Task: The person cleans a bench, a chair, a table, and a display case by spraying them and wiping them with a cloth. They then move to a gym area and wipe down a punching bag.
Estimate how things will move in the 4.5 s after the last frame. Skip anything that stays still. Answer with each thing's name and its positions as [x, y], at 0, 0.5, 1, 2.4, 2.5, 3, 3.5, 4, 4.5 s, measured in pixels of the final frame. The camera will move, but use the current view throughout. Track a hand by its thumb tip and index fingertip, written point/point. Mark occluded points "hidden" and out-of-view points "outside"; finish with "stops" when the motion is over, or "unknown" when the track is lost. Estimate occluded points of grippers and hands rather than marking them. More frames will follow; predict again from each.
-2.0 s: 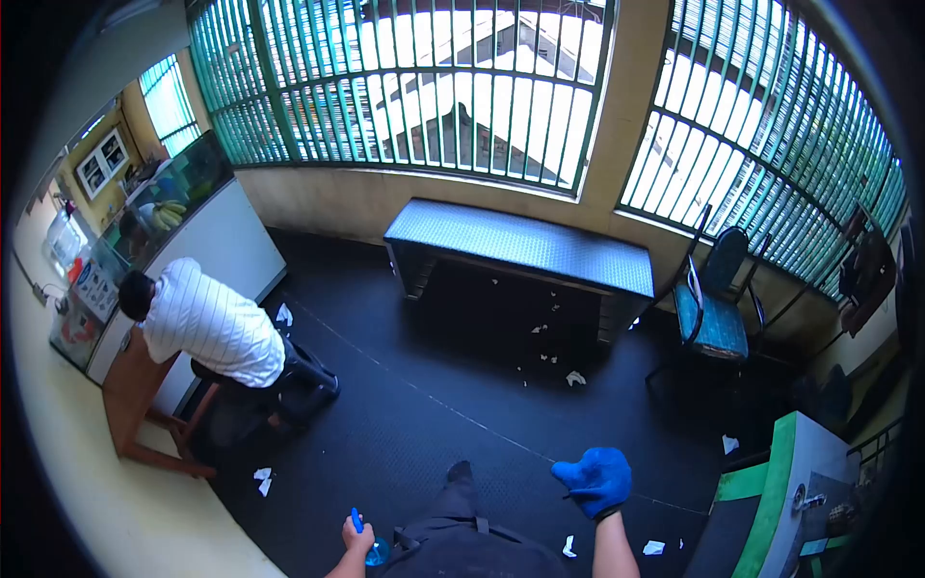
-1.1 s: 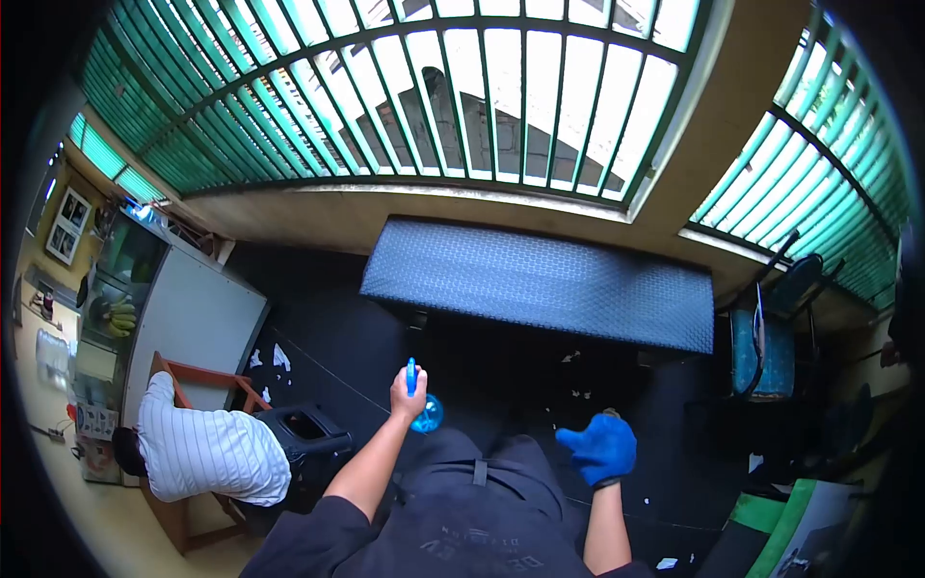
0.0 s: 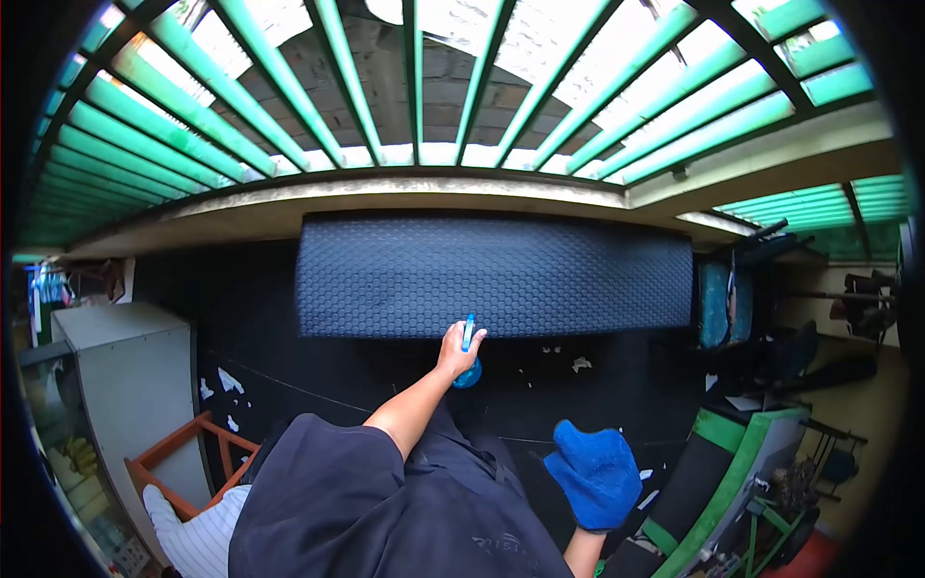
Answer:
blue spray bottle: [467, 363] [541, 369] [618, 357] [611, 358] [596, 360] [507, 369] [416, 372] [388, 375] [391, 379]
blue and grey cloth: [596, 473] [637, 482] [718, 434] [725, 409] [720, 408] [655, 413] [593, 402] [580, 395] [546, 345]
left hand: [484, 332]/[471, 330] [565, 343]/[550, 336] [635, 337]/[623, 332] [620, 329]/[609, 332] [602, 329]/[591, 330] [509, 333]/[497, 336] [410, 340]/[399, 344] [373, 345]/[366, 348] [386, 360]/[369, 343]
right hand: [566, 475]/[584, 469] [619, 466]/[633, 457] [708, 423]/[715, 421] [713, 404]/[718, 401] [707, 403]/[712, 400] [638, 413]/[641, 404] [568, 410]/[567, 398] [547, 411]/[541, 398] [487, 344]/[482, 334]

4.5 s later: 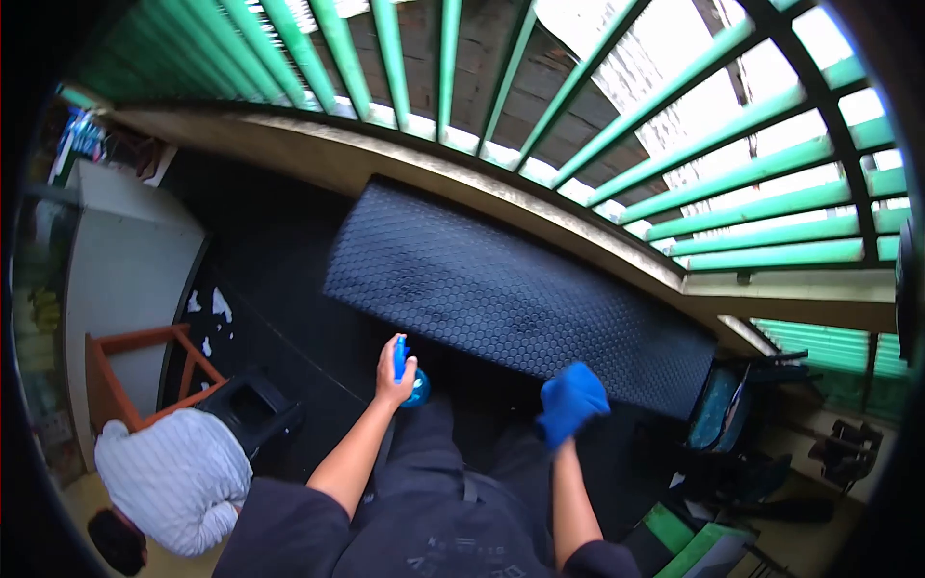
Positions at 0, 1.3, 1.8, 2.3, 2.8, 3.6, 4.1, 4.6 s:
blue spray bottle: [409, 380] [524, 395] [533, 370] [635, 413] [635, 387] [615, 399] [498, 374] [372, 360]
blue and grey cloth: [572, 402] [642, 375] [522, 327] [691, 394] [641, 342] [702, 359] [615, 312] [410, 218]
left hand: [411, 360]/[401, 336] [520, 389]/[515, 354] [531, 364]/[524, 333] [628, 412]/[641, 387] [631, 382]/[637, 357] [610, 395]/[614, 370] [493, 371]/[493, 341] [372, 359]/[354, 337]
right hand: [518, 381]/[515, 369] [626, 370]/[652, 360] [496, 336]/[516, 309] [684, 391]/[702, 390] [624, 327]/[640, 311] [705, 350]/[719, 348] [596, 284]/[621, 280] [368, 208]/[393, 183]

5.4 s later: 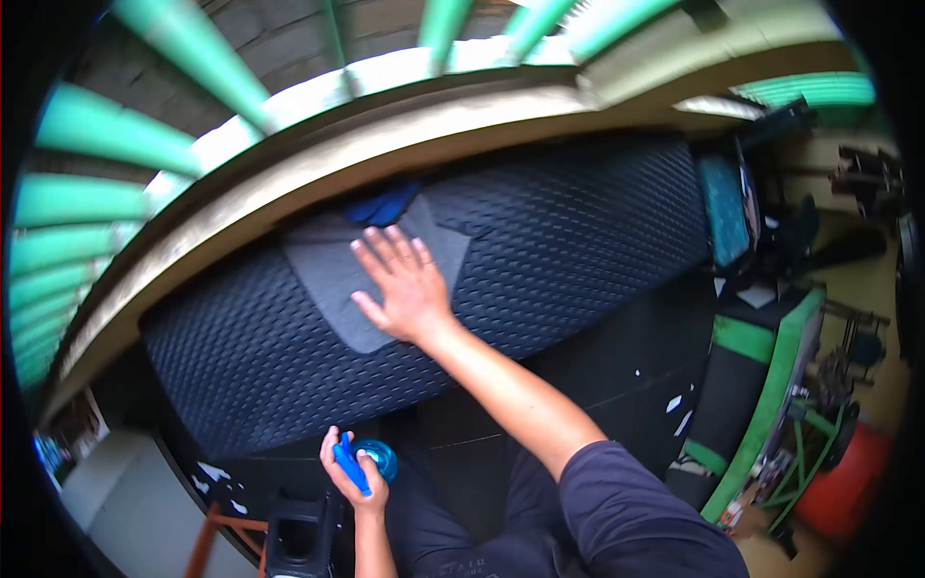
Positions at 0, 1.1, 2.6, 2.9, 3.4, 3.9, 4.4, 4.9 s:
blue spray bottle: [367, 462] [578, 381] [293, 507] [307, 497] [461, 409] [620, 346] [583, 394] [369, 554]
blue and grey cloth: [373, 263] [679, 210] [195, 423] [239, 408] [510, 278] [697, 201] [678, 270] [417, 441]
left hand: [359, 454]/[332, 436] [574, 374]/[562, 339] [293, 498]/[262, 490] [304, 488]/[269, 476] [456, 398]/[422, 364] [613, 338]/[603, 299] [580, 384]/[571, 345] [363, 534]/[334, 511]
right hand: [359, 296]/[360, 242] [645, 216]/[672, 196] [219, 468]/[197, 465] [277, 443]/[238, 438] [518, 341]/[511, 292] [678, 223]/[697, 203] [663, 259]/[669, 271] [436, 423]/[433, 400]

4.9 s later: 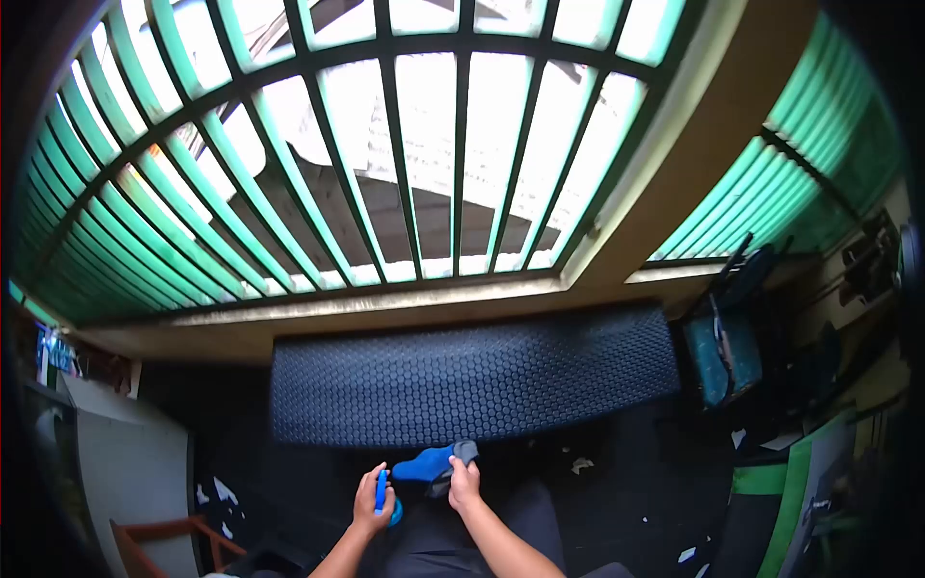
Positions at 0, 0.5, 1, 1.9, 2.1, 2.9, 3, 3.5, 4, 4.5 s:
blue spray bottle: [387, 503] [407, 517] [619, 536] [755, 446] [759, 409] [772, 359] [784, 352] [804, 334] [793, 377] [757, 384]
blue and grey cloth: [437, 465] [663, 490] [759, 531] [761, 526] [791, 491] [824, 394] [827, 386] [834, 365] [816, 384] [780, 358]
left hand: [390, 490]/[384, 466] [413, 497]/[412, 476] [632, 520]/[643, 502] [762, 424]/[757, 418] [763, 386]/[758, 382] [771, 338]/[765, 341] [783, 332]/[777, 333] [806, 322]/[801, 319] [794, 368]/[790, 362] [756, 385]/[748, 361]
right hand: [451, 454]/[452, 447] [662, 520]/[658, 501] [774, 519]/[770, 506] [759, 518]/[753, 520] [793, 481]/[785, 485] [817, 389]/[818, 389] [819, 381]/[821, 381] [827, 360]/[828, 359] [809, 380]/[809, 379] [777, 356]/[781, 343]

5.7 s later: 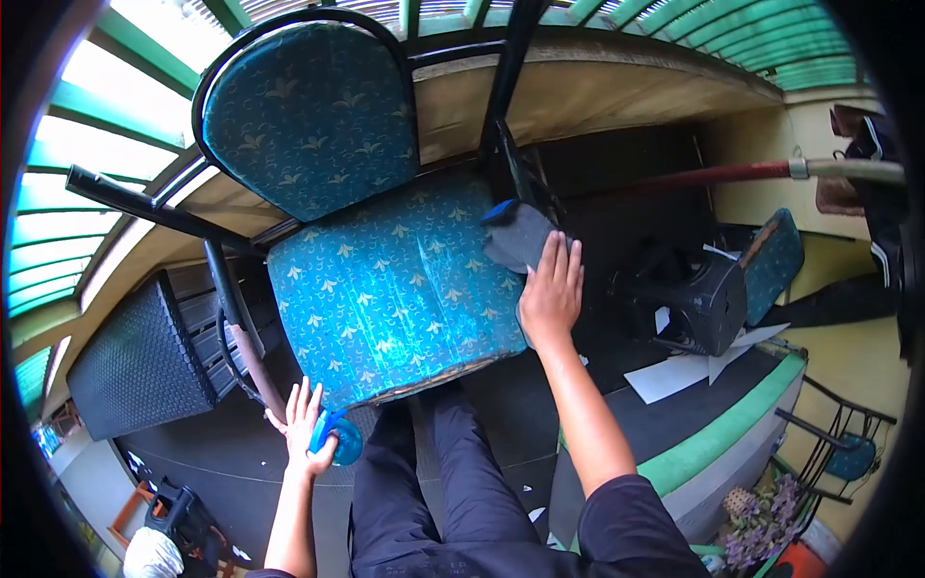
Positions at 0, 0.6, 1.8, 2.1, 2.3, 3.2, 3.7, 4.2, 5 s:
blue spray bottle: [335, 438] [464, 420] [540, 367] [568, 354] [569, 281] [403, 331] [413, 344] [384, 364] [254, 442]
blue and grey cloth: [520, 238] [527, 333] [562, 345] [547, 396] [537, 385] [492, 25] [430, 82] [433, 201] [147, 247]
left hand: [335, 444]/[319, 389] [460, 427]/[480, 362] [532, 380]/[556, 317] [548, 364]/[581, 303] [554, 311]/[552, 236] [408, 333]/[383, 269] [420, 343]/[385, 281] [386, 362]/[342, 309] [263, 440]/[218, 392]
right hand: [533, 269]/[555, 235] [554, 345]/[548, 330] [543, 352]/[562, 323] [527, 390]/[521, 360] [518, 349]/[493, 330] outside [391, 79]/[391, 61] [424, 169]/[434, 156] [127, 233]/[131, 198]

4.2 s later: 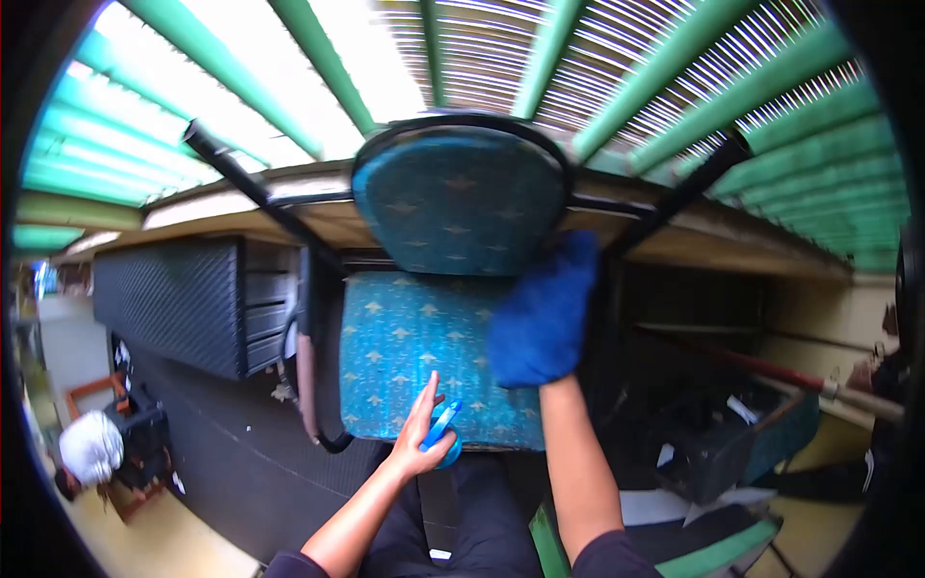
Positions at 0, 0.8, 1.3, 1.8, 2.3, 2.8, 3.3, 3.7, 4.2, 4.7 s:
blue spray bottle: [444, 436] [286, 447] [246, 421] [237, 421] [235, 423] [233, 424] [266, 479] [287, 528] [281, 523] [296, 482]
blue and grey cloth: [545, 314] [260, 227] [192, 223] [293, 287] [308, 382] [268, 344] [296, 384] [279, 435] [341, 415] [389, 370]
left hand: [444, 434]/[426, 374] [294, 448]/[269, 387] [253, 424]/[236, 367] [246, 423]/[225, 371] unknown
right hand: [549, 281]/[562, 272] [242, 199]/[262, 169] [180, 185]/[173, 142] [280, 277]/[285, 256] [303, 428]/[290, 390] [271, 347]/[255, 310] [311, 432]/[287, 402] [269, 425]/[265, 417] [352, 442]/[341, 425] [396, 388]/[386, 378]

